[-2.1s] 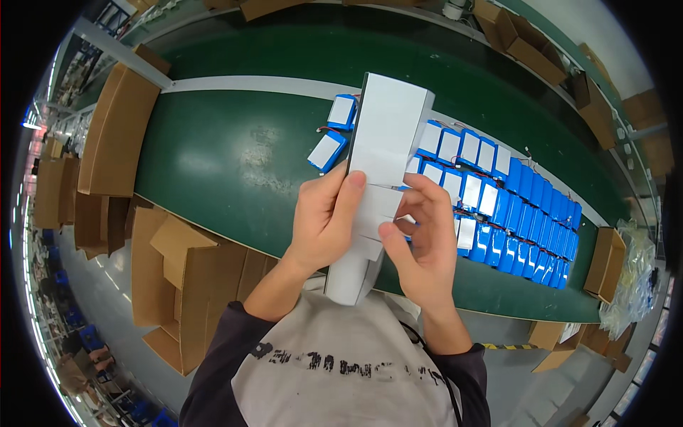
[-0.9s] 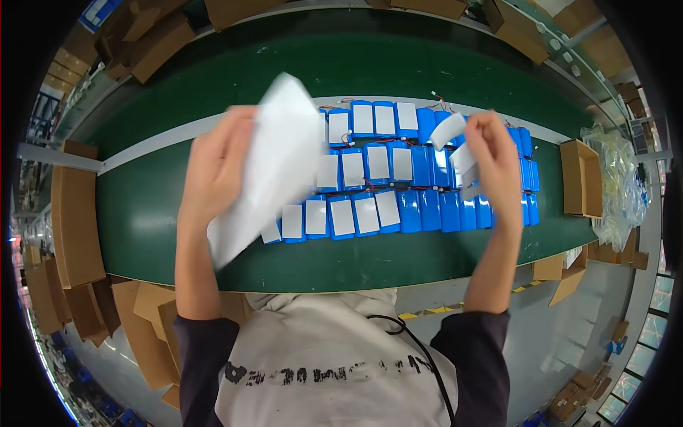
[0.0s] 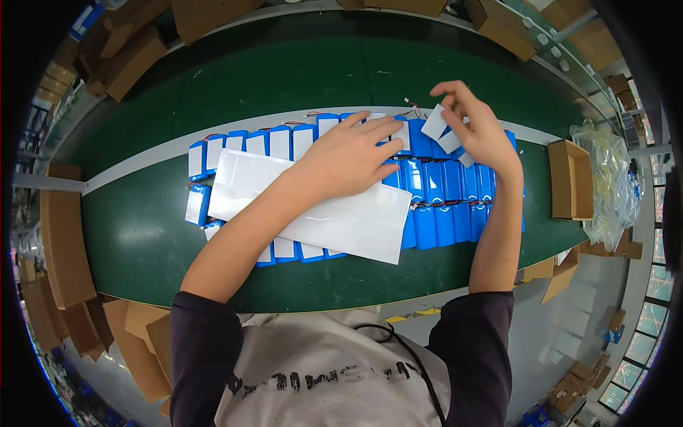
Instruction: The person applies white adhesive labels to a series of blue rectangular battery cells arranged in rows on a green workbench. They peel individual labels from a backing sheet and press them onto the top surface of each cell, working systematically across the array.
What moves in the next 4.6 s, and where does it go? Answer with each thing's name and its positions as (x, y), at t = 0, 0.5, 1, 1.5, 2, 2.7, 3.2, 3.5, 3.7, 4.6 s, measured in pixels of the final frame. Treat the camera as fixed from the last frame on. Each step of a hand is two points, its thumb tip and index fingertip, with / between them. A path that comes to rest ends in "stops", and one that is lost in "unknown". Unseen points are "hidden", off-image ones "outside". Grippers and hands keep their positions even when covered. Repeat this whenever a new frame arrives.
strip of white labels: (448, 133) (443, 143) (483, 108) (536, 144) (529, 141) (518, 144) (546, 160) (524, 187) (526, 187) (525, 181)
left hand: (391, 168)/(399, 145) (400, 164)/(423, 136) (414, 170)/(422, 142) (449, 165)/(460, 143) (493, 151)/(499, 135) (498, 156)/(507, 140) (510, 167)/(511, 152) (504, 168)/(516, 146) (509, 165)/(533, 157) (504, 180)/(526, 177)
right hand: (444, 113)/(435, 96) (433, 126)/(421, 113) (490, 118)/(487, 91) (544, 155)/(554, 149) (523, 149)/(540, 141) (513, 153)/(530, 140) (544, 168)/(553, 171) (524, 193)/(531, 195) (525, 193)/(531, 196) (506, 200)/(518, 185)

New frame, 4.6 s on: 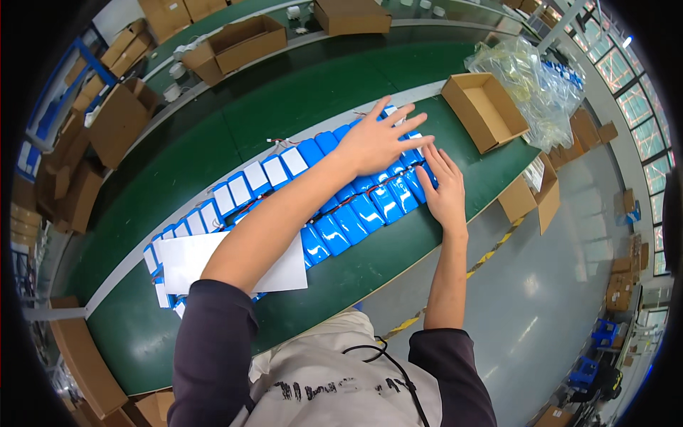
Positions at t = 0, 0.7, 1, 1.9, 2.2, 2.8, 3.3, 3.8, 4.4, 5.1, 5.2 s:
large white label backing sheet: (226, 263) (244, 218) (242, 260) (236, 310) (239, 310) (236, 297) (230, 253) (209, 256) stops
strip of white labels: hidden hidden hidden (211, 264) (215, 267) (211, 318) (446, 176) (486, 172) (458, 200) (454, 196) (458, 179)
blue rectangular battery cell: (434, 178) (434, 178) (434, 178) (434, 178) (434, 178) (434, 178) (434, 178) (434, 178) (441, 203) stops
left hand: (404, 153)/(425, 137) (214, 267)/(212, 252) (180, 253)/(184, 229) (219, 264)/(226, 223) (198, 245)/(204, 260) (190, 247)/(188, 271) (164, 197)/(163, 197) (350, 207)/(359, 193) (422, 222)/(440, 211) stops
right hand: (419, 169)/(425, 149) (284, 263)/(277, 210) (253, 257)/(245, 224) (234, 275)/(239, 248) (235, 268)/(238, 251) (237, 311)/(229, 315) (455, 162)/(454, 161) (497, 165)/(493, 163) (464, 192)/(464, 190) (449, 193)/(448, 186) (459, 186)/(458, 171)

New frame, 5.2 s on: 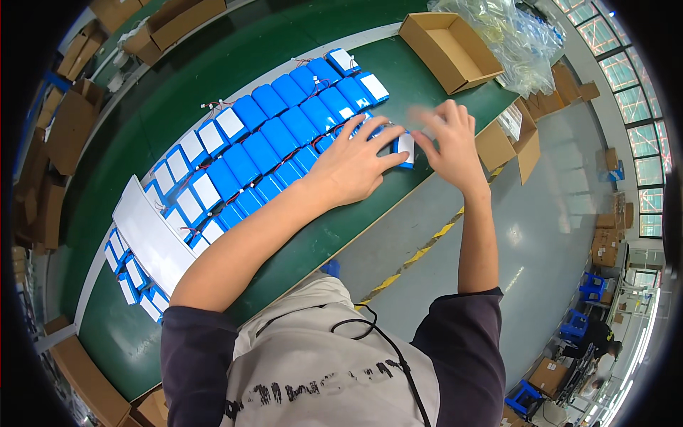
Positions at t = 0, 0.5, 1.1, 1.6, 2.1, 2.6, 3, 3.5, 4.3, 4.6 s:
large white label backing sheet: (159, 246) (159, 246) (159, 246) (159, 246) (159, 246) (170, 249) (203, 296) (206, 293) (177, 271) (167, 277)
strip of white labels: (419, 120) (400, 123) (383, 130) (380, 130) stops
strip of white labels: hidden hidden hidden hidden hidden hidden hidden (197, 205) (189, 254) (183, 272)
blue rectangular battery cell: (404, 149) (403, 151) (403, 151) (402, 152) (402, 120) (396, 120) stops
left hand: (378, 171)/(406, 156) (359, 163)/(375, 142) (358, 157)/(374, 134) (364, 161)/(378, 139) (232, 274)/(217, 217) (226, 321)/(191, 278) (169, 297)/(163, 239) (156, 220)/(190, 207) (167, 237)/(179, 200) (181, 234)/(139, 202)
right hand: (424, 128)/(420, 111) (410, 114)/(399, 97) (387, 124)/(369, 111) (378, 128)/(372, 107) (411, 142)/(405, 123) (242, 319)/(221, 264) (229, 285)/(215, 256) (218, 192)/(225, 202) (183, 237)/(175, 213) (186, 265)/(174, 210)

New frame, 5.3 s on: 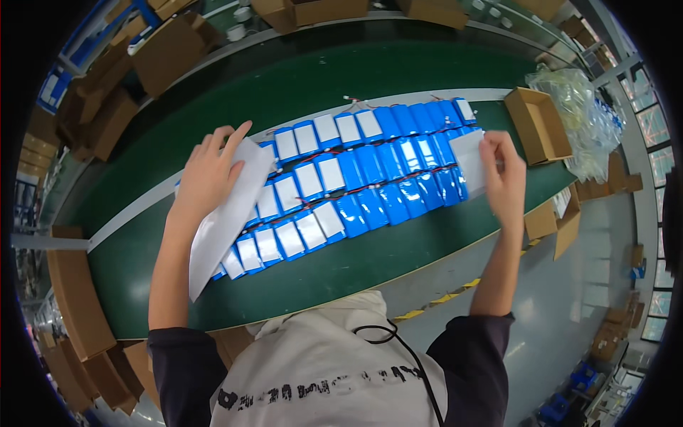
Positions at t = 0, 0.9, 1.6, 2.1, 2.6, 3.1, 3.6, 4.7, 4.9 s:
strip of white labels: (468, 160) (478, 145) (468, 111) (455, 113) (464, 96) (448, 109) (448, 115) (442, 115) (480, 86)
left hand: (236, 161)/(245, 127) (458, 161)/(469, 145) (441, 143)/(443, 113) (443, 139)/(445, 124) (450, 162)/(458, 142) (446, 168)/(452, 145) (446, 170)/(454, 147) (449, 169)/(455, 147) (445, 162)/(458, 140)
right hand: (481, 145)/(481, 144) (475, 133)/(474, 130) (463, 103)/(454, 90) (455, 107)/(442, 95) (458, 90)/(449, 67) (447, 105)/(434, 79) (444, 112)/(437, 83) (445, 102)/(434, 87) (482, 87)/(484, 67)

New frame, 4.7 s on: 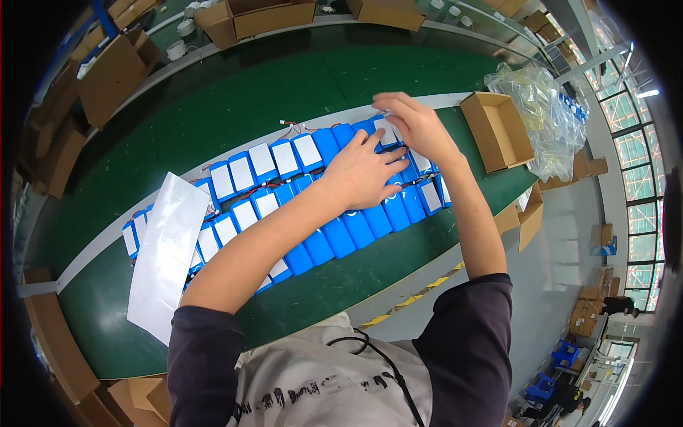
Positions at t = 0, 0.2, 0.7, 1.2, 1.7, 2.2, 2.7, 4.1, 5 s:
large white label backing sheet: (166, 254) (166, 254) (166, 254) (166, 254) (166, 254) (159, 265) (194, 253) (179, 229) (162, 246)
strip of white labels: (388, 131) (431, 98) (414, 158) (409, 158) (402, 154) (405, 160) stops
strip of white labels: hidden hidden hidden hidden hidden hidden (196, 306) (215, 298) (433, 208)
left hand: (398, 186)/(404, 161) (394, 180)/(407, 155) (386, 159)/(391, 134) (389, 186)/(406, 171) (379, 196)/(399, 178) (168, 270)/(165, 261) (168, 301)/(182, 274) (145, 266)/(136, 247) (366, 245)/(375, 231)
right hand: (392, 114)/(380, 100) (434, 97)/(437, 76) (416, 153)/(409, 132) (409, 151)/(403, 131) (400, 142)/(403, 134) (387, 210)/(383, 184) (209, 273)/(201, 255) (238, 300)/(225, 264) (427, 192)/(426, 189)

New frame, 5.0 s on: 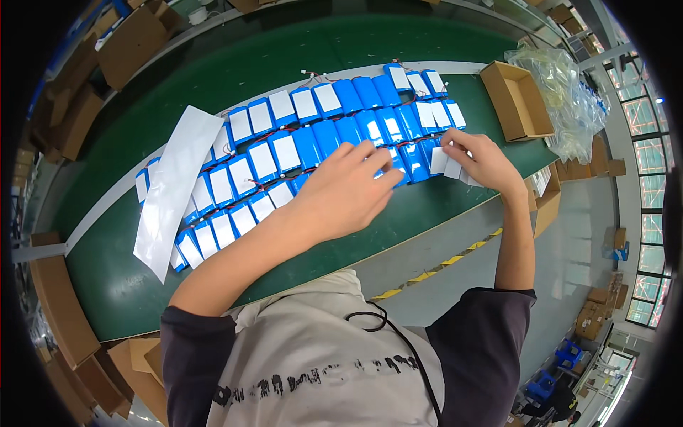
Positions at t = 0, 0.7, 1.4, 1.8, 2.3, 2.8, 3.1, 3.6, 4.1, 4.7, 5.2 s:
strip of white labels: (452, 165) (467, 162) (426, 162) (442, 124) (416, 123) (446, 89) (417, 84) (401, 72) (398, 83) (394, 88) (399, 90)
single white label: hidden hidden hidden hidden hidden hidden hidden (378, 89) (356, 45) (374, 52) hidden
left hand: (383, 193)/(393, 179) (417, 191)/(431, 168) (394, 187)/(422, 169) (400, 192)/(417, 170) (401, 153)/(412, 133) (406, 151)/(410, 135) (398, 131)/(393, 113) (374, 87)/(365, 93) (365, 75)/(342, 46) (373, 78)/(365, 48) (380, 103)/(395, 69)
right hand: (447, 149)/(446, 147) (472, 150)/(465, 130) (417, 156)/(413, 146) (438, 112)/(431, 98) (413, 114)/(399, 102) (445, 96)/(443, 69) (423, 85)/(427, 65) (405, 80)/(431, 65) (407, 87)/(428, 83) (407, 90)/(426, 91) (400, 93)/(402, 84)

